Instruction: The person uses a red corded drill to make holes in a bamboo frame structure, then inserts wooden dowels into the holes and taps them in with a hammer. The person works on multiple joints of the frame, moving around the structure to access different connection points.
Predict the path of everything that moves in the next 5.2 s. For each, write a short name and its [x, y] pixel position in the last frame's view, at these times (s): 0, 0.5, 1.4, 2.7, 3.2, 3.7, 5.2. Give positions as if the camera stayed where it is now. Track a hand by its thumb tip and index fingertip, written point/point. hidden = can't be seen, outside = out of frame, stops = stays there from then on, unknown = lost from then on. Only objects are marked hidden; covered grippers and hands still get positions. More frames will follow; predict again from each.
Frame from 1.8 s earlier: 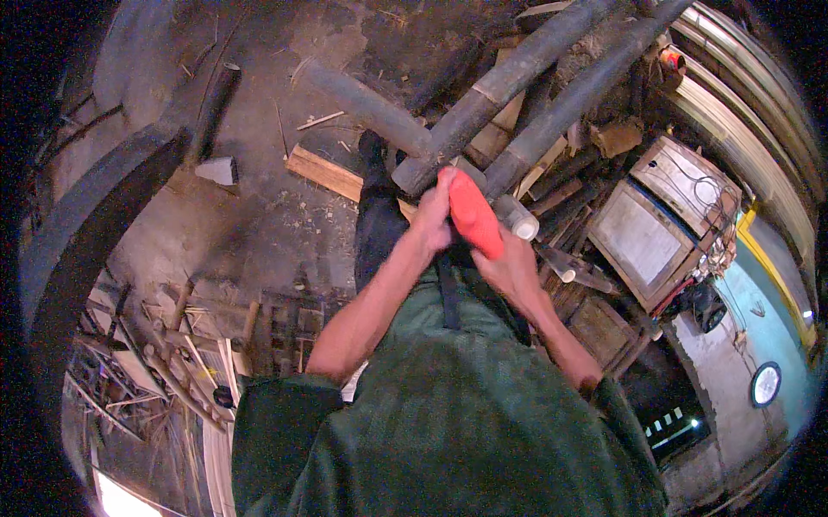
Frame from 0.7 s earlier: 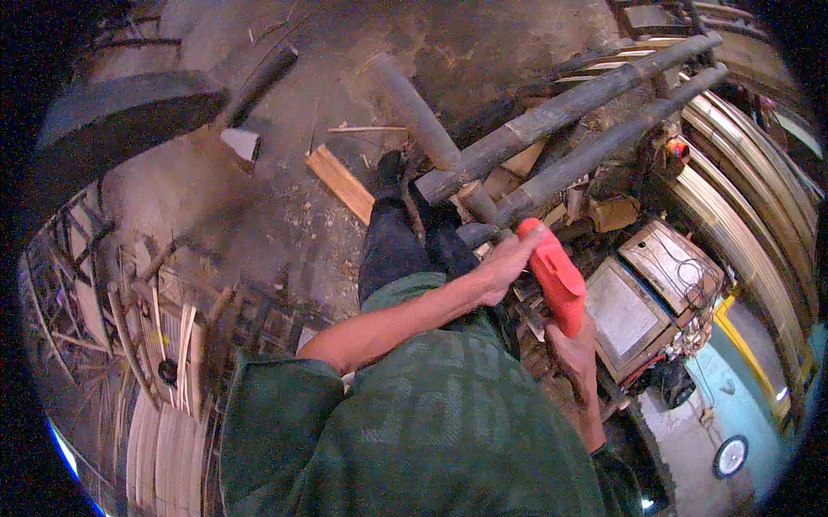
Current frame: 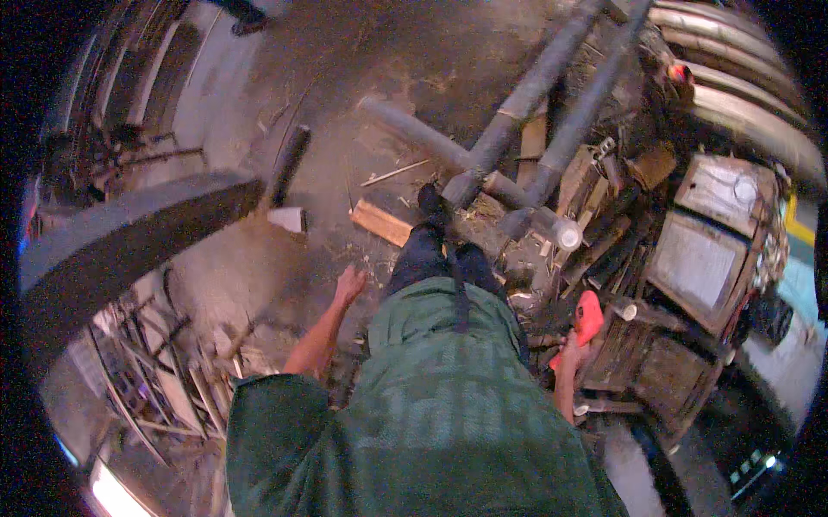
red corded drill: [589, 317] [506, 311] [399, 326] [394, 226] [412, 194] [392, 210] [342, 174]
left hand: [365, 272]/[357, 271] [375, 244]/[368, 245] [304, 263]/[305, 265] [388, 129]/[399, 101] [389, 113]/[395, 85] [386, 112]/[391, 87] [402, 85]/[402, 65]
right hand: [573, 330]/[574, 330] [494, 336]/[501, 336] [393, 348]/[419, 328] [370, 238]/[374, 236] [389, 204]/[392, 203] [373, 212]/[375, 211] [320, 187]/[349, 184]

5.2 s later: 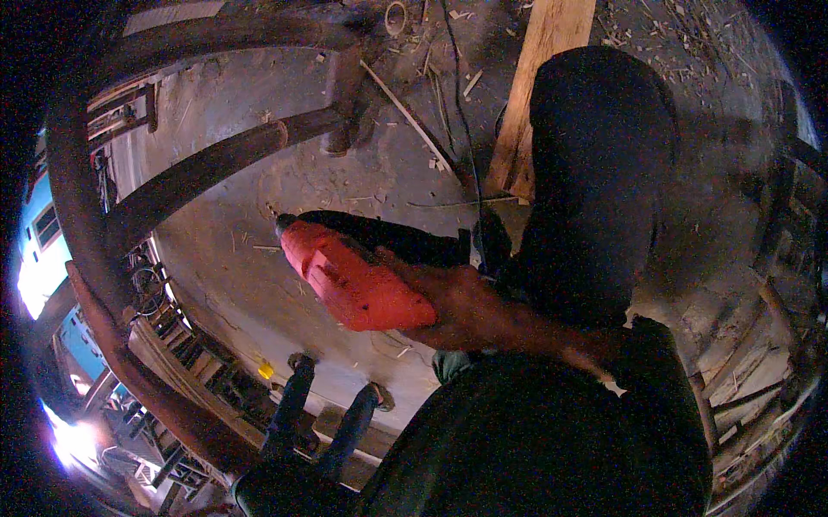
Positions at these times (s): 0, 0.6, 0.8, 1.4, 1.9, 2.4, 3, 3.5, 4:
red corded drill: [352, 278] [362, 201] [370, 211] [326, 231] [338, 250] [318, 259] [271, 270] [309, 260] [311, 269]
left hand: [89, 243]/[110, 239] [87, 243]/[123, 239] [84, 242]/[117, 237] [89, 246]/[119, 245] [94, 232]/[120, 233] [111, 248]/[105, 235] [117, 229]/[107, 224] [93, 241]/[115, 242] [97, 237]/[118, 245]
right hand: [399, 329]/[384, 250] [423, 289]/[419, 270] [435, 293]/[431, 289] [388, 306]/[383, 304] [381, 327]/[370, 309] [378, 363]/[364, 329] [356, 347]/[334, 288] [360, 367]/[341, 315] [352, 360]/[329, 308]

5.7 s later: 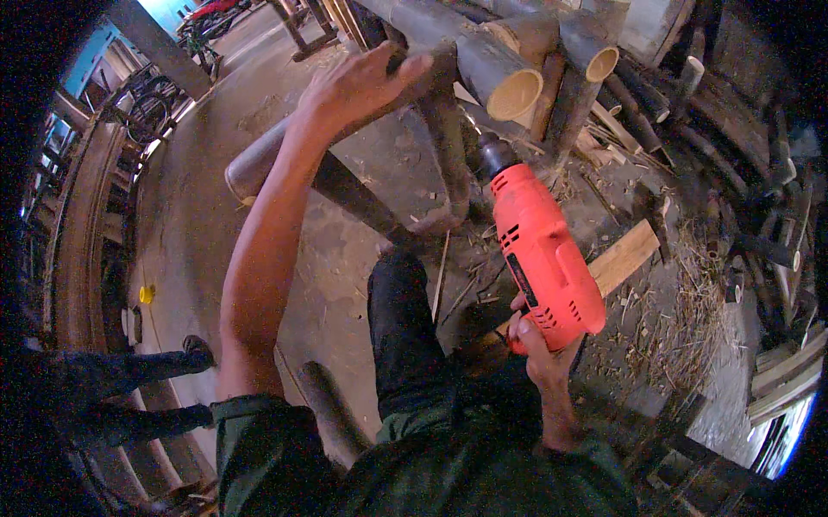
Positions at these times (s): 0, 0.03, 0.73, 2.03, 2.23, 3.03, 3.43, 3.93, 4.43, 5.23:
red corded drill: [543, 252] [542, 251] [538, 237] [538, 231] [512, 198] [553, 293] [607, 269] [565, 314] [743, 232] hidden
left hand: [421, 62]/[379, 73] [423, 58]/[383, 68] [379, 64]/[400, 34] [386, 68]/[407, 42] [371, 71]/[389, 41] [390, 61]/[375, 48] [405, 63]/[381, 46] [391, 97]/[368, 95] [332, 321]/[334, 299] [132, 280]/[149, 283]
right hand: [522, 320]/[539, 285] [522, 319]/[539, 283] [523, 310]/[540, 273] [520, 301]/[526, 279] [504, 274]/[516, 252] [542, 348]/[551, 321] [575, 311]/[579, 305] [544, 332]/[541, 334] [732, 263]/[731, 275] unknown

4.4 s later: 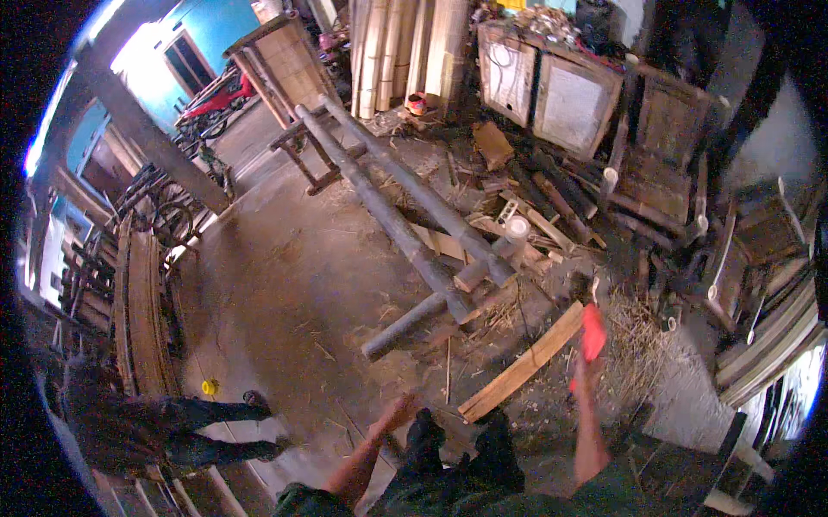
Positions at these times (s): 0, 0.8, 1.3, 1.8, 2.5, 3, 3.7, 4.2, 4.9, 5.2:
red corded drill: [591, 333] [280, 150] [249, 243] [267, 142] [340, 200] [305, 235] [331, 237] [333, 236] stops
left hand: [409, 401]/[407, 392] [287, 398]/[296, 398] [301, 284]/[317, 297] [312, 142]/[315, 148] [323, 154]/[317, 158] [351, 168]/[357, 165] [397, 230]/[415, 223] stops
right hand: [580, 352]/[584, 355] [276, 196]/[286, 189] [253, 272]/[265, 262] [259, 169]/[274, 160] [311, 201]/[319, 206] [285, 225]/[290, 227] [308, 234]/[316, 234] [312, 233]/[319, 233] [318, 240]/[331, 243] [317, 238]/[329, 241]

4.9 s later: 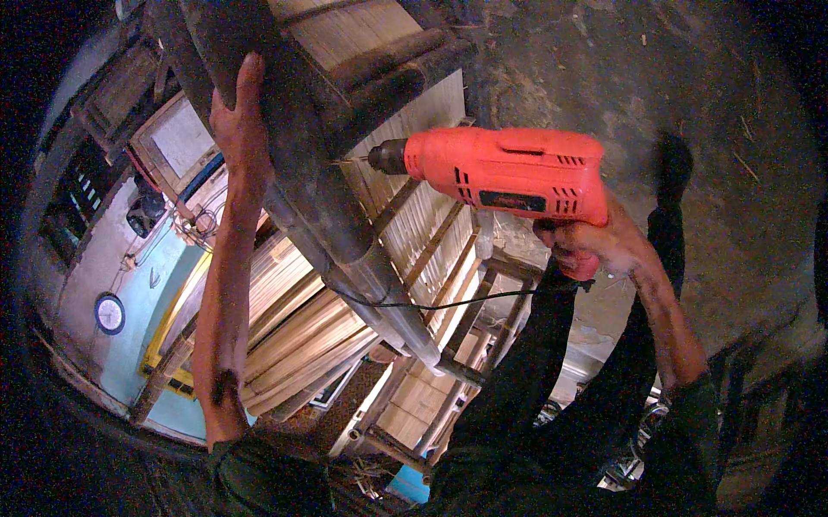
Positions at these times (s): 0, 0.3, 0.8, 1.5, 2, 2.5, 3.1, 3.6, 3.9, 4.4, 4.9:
red corded drill: [507, 172] [511, 182] [496, 256] [465, 215] [611, 274] [661, 367] outside [215, 365] [299, 386] [306, 355] [311, 346]
left hand: [255, 58]/[252, 59] [255, 62]/[253, 68] [262, 68]/[261, 73] [265, 66]/[256, 70] [261, 59]/[241, 72] [228, 67]/[208, 96] [471, 352]/[464, 341] [303, 356]/[304, 346] [307, 362]/[299, 349] [321, 335]/[315, 318] [329, 321]/[320, 306]
right hand: [557, 243]/[542, 197] [554, 251]/[546, 206] [519, 337]/[519, 294] [493, 290]/[490, 282] [589, 360]/[596, 305] [624, 400]/[629, 378] outside/[545, 496] [231, 435]/[213, 395] [291, 423]/[284, 383] [292, 395]/[289, 360] [299, 392]/[293, 352]

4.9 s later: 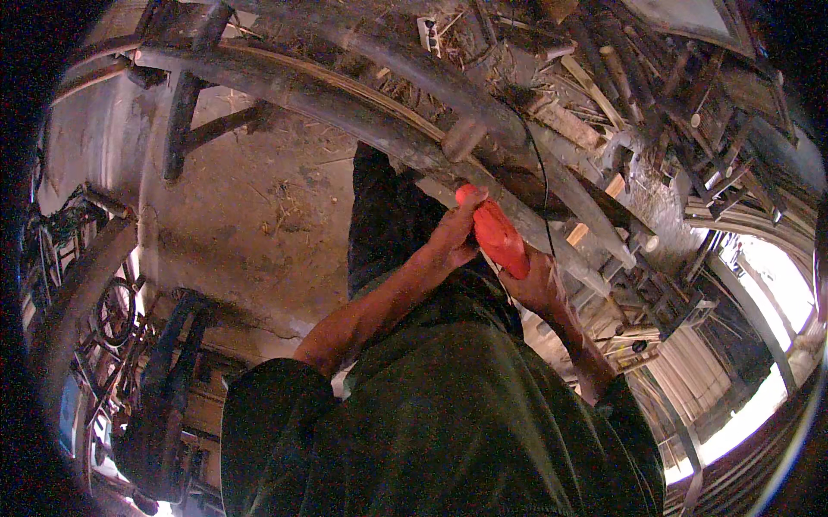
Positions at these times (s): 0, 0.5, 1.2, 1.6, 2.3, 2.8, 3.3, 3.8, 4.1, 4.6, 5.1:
red corded drill: [495, 233] [503, 216] [481, 220] [485, 216] [493, 213] [485, 220] [541, 203] [541, 193] [541, 193] [545, 180] [542, 173]
left hand: [478, 188]/[494, 201] [479, 174]/[491, 188] [461, 175]/[471, 187] [467, 171]/[476, 179] [476, 172]/[486, 185] [468, 174]/[479, 190] [536, 157]/[537, 173] [534, 148]/[537, 161] [534, 149]/[536, 164] [530, 133]/[535, 151] [523, 121]/[530, 140]
right hand: [500, 272]/[509, 247] [512, 249]/[525, 230] [490, 253]/[501, 233] [489, 248]/[499, 234] [494, 256]/[508, 243] [484, 255]/[492, 231] [528, 245]/[527, 241] [526, 233]/[527, 234] [527, 231]/[529, 235] [538, 217]/[551, 215] [537, 211]/[551, 209]

